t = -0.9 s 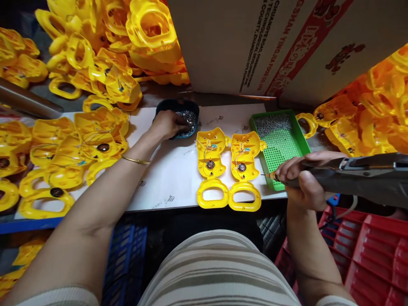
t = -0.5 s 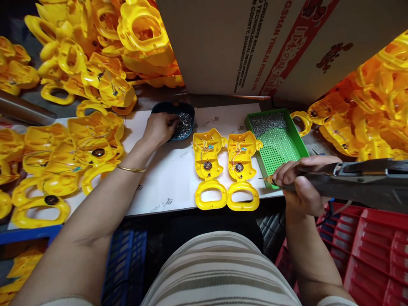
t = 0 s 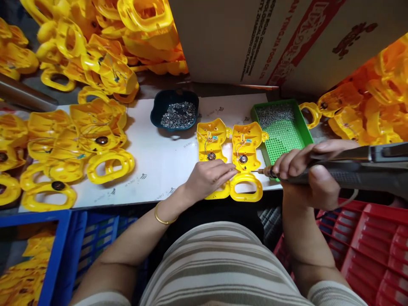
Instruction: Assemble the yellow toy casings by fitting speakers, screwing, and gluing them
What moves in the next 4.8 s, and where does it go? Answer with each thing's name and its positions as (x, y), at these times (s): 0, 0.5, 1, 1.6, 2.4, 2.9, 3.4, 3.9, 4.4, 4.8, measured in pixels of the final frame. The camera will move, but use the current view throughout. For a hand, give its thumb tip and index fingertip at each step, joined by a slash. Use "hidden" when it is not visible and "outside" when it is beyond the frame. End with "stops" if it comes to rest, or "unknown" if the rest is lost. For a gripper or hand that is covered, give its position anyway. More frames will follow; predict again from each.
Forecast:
grey electric screwdriver: (351, 168) (330, 187) (322, 181) (336, 154) (328, 147) (323, 156) (318, 166) (313, 175) (320, 184) (318, 185)
left hand: (236, 173)/(234, 171) (242, 181)/(237, 181) (244, 182)/(238, 181) (253, 206)/(256, 180) (251, 202)/(258, 180) (254, 202)/(258, 177) (183, 119)/(185, 116) (184, 118)/(182, 120) (177, 118)/(180, 114) (184, 120)/(185, 119)
right hand: (313, 170)/(321, 153) (290, 183)/(296, 171) (283, 180)/(287, 171) (291, 154)/(288, 147) (271, 151)/(278, 142) unknown

